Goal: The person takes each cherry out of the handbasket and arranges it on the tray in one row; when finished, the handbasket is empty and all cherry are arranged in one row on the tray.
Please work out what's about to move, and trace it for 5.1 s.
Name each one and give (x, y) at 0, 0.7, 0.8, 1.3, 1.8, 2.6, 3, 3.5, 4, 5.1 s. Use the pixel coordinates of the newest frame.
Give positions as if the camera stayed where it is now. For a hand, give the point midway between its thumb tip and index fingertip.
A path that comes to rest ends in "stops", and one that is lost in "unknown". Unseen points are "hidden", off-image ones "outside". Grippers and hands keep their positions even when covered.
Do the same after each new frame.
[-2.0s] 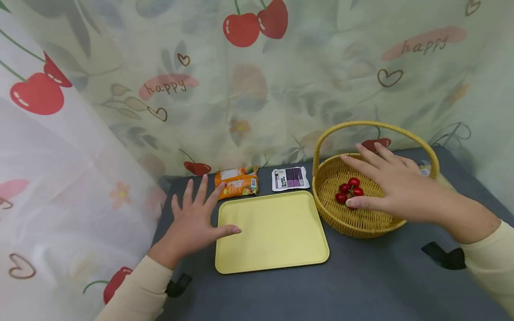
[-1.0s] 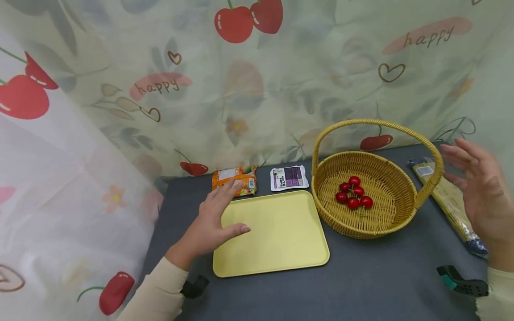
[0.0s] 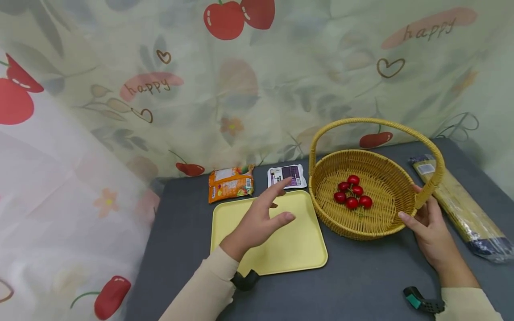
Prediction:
red cherry: (353, 180) (353, 180) (353, 180) (353, 180) (353, 180) (355, 185) (356, 185) (352, 167) (347, 162) (302, 202)
left hand: (292, 193) (333, 158) (334, 154) (342, 142) (350, 155) (354, 185) (355, 184) (353, 166) (349, 160) (304, 201)

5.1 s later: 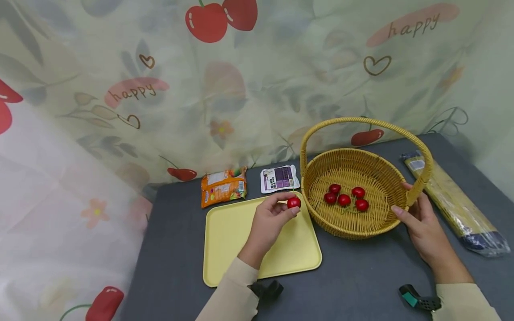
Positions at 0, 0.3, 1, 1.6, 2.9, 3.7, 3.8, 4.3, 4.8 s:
red cherry: (294, 203) (296, 222) (307, 235) stops
left hand: (296, 202) (299, 219) (309, 233) (308, 229) (313, 168) (336, 156) (337, 156) (339, 182) (340, 178)

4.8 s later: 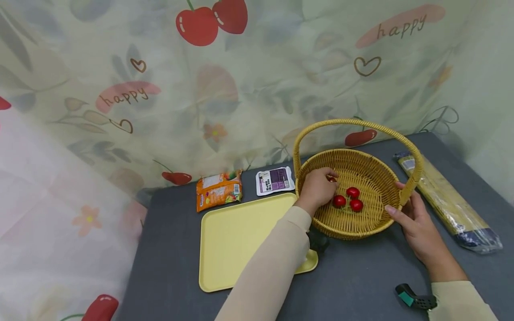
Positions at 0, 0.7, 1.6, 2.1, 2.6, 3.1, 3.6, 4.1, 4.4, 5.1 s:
red cherry: (330, 179) (333, 169) (302, 192) (286, 217) (284, 231) (288, 237) stops
left hand: (335, 179) (336, 166) (306, 190) (289, 214) (288, 229) (291, 234) (292, 235) (290, 232) (278, 219) (273, 194)

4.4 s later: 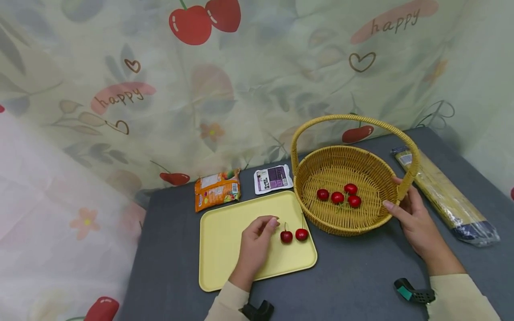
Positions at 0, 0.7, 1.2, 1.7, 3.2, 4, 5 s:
red cherry: (323, 194) (323, 194) (323, 194) (323, 194) (326, 175) (332, 168) (305, 194)
left hand: (277, 217) (271, 192) (297, 170) (311, 153) (330, 171) (337, 166) (311, 191)

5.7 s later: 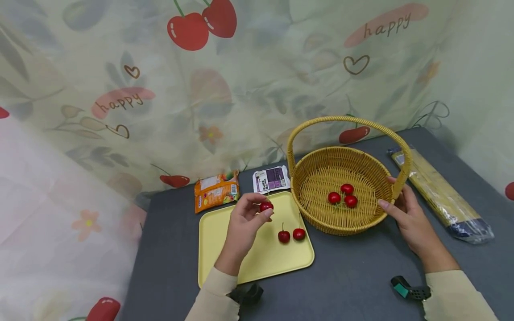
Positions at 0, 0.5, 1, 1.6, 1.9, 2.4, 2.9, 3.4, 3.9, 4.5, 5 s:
red cherry: (266, 208) (260, 223) (266, 234) (269, 238) stops
left hand: (269, 202) (264, 216) (270, 230) (273, 234) (273, 233) (268, 227) (256, 213) (268, 199) (293, 183) (318, 165) (334, 166)

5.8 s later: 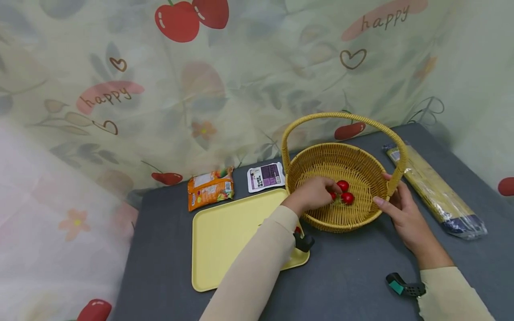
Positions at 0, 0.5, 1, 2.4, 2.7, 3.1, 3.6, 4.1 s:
red cherry: (332, 194) (331, 196) (331, 182) (300, 185) (290, 193) (270, 207) (248, 216) (247, 233)
left hand: (333, 195) (329, 197) (335, 181) (301, 177) (291, 187) (273, 199) (253, 209) (251, 226)

